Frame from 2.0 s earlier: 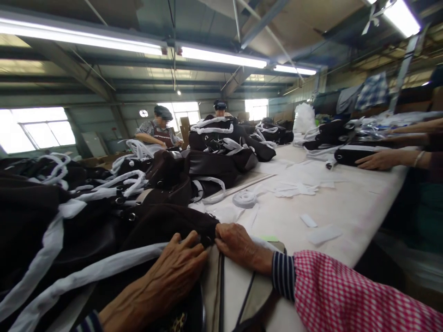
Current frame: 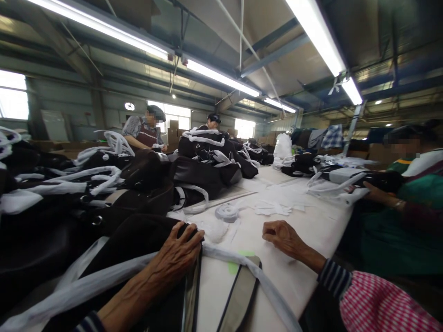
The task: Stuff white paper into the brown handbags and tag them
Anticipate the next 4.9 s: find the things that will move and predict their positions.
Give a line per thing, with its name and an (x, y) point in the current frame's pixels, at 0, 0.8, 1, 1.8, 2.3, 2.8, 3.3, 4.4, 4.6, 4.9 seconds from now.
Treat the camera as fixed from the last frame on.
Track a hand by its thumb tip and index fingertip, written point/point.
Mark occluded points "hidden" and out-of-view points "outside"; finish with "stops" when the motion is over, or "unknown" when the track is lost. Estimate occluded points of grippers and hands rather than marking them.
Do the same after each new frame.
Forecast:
dark brown handbag with white-wrapped handles: (138, 275) (138, 275) (138, 275) (138, 275) (138, 275) (138, 275) (138, 275) (135, 300) (135, 301) (135, 305)
left hand: (196, 249)/(199, 248) (195, 250)/(201, 250) (199, 252)/(203, 256) (197, 247)/(209, 240) (197, 248)/(209, 239) (193, 249)/(202, 249) (193, 251)/(201, 251) (182, 257)/(184, 264) (179, 250)/(180, 257) (177, 253)/(179, 260)
right hand: (266, 237)/(267, 242) (277, 237)/(281, 242) (270, 224)/(272, 227) (303, 238)/(300, 244) (325, 231)/(322, 237) (291, 238)/(288, 235) unknown

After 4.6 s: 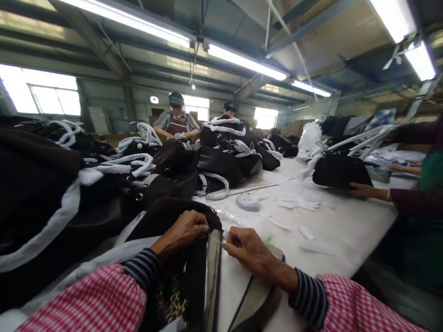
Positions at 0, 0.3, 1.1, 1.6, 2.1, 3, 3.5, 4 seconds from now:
dark brown handbag with white-wrapped handles: (173, 263) (173, 265) (174, 254) (176, 239) (176, 239) (175, 268) (174, 265) (173, 265)
coiled white-wrapped strap with metal clasp: (248, 202) (248, 202) (248, 202) (248, 202) (245, 201) (259, 259) stops
left hand: (206, 228)/(206, 235) (204, 230)/(205, 236) (207, 235)/(210, 240) (200, 241)/(220, 235) (202, 241)/(218, 236) (210, 239)/(214, 246) (216, 241)/(217, 247) (215, 238)/(215, 245)
right hand: (226, 247)/(231, 252) (222, 242)/(226, 246) (242, 219)/(245, 225) (253, 205)/(250, 206) (252, 208)/(246, 198) (262, 234)/(272, 247) (240, 233)/(241, 234) (225, 234)/(228, 235)

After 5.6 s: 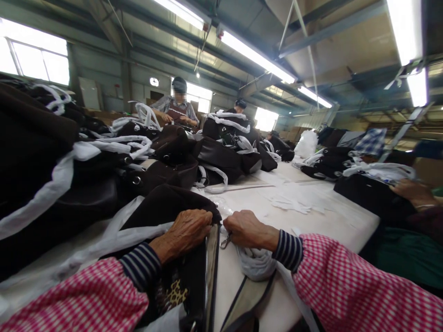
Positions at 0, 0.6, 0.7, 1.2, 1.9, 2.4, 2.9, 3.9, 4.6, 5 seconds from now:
coiled white-wrapped strap with metal clasp: hidden (246, 263) (243, 263) (243, 262) (239, 261) stops

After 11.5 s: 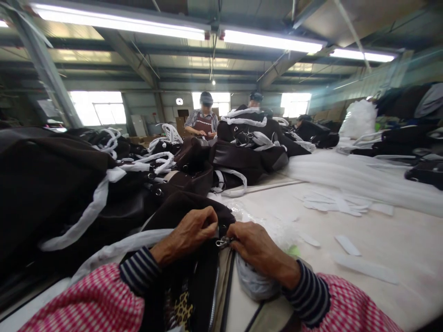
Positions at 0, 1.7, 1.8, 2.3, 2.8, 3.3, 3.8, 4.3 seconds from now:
dark brown handbag with white-wrapped handles: (181, 264) (187, 224) (181, 241) (181, 255) (181, 254) (183, 256) (173, 271) (158, 292)
coiled white-wrapped strap with metal clasp: (258, 277) (249, 257) (252, 269) (251, 271) (253, 271) (255, 269) (254, 268) (252, 267)
left hand: (216, 225)/(216, 228) (225, 227)/(221, 235) (223, 228)/(222, 236) (222, 230)/(222, 236) (223, 229)/(222, 237) (226, 230)/(224, 238) unknown
right hand: (236, 241)/(231, 242) (223, 224)/(227, 228) (223, 226)/(224, 229) (222, 225)/(224, 230) (222, 227)/(225, 230) (223, 228)/(226, 231) (253, 286)/(245, 252) (242, 286)/(242, 240)

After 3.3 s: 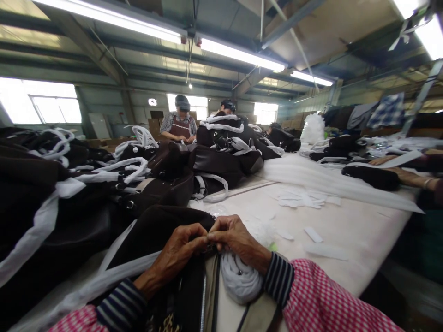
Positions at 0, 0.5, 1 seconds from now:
dark brown handbag with white-wrapped handles: (165, 275) (152, 296) (135, 326)
right hand: (208, 236)/(211, 239) (241, 292)/(231, 258) (230, 294)/(227, 246)

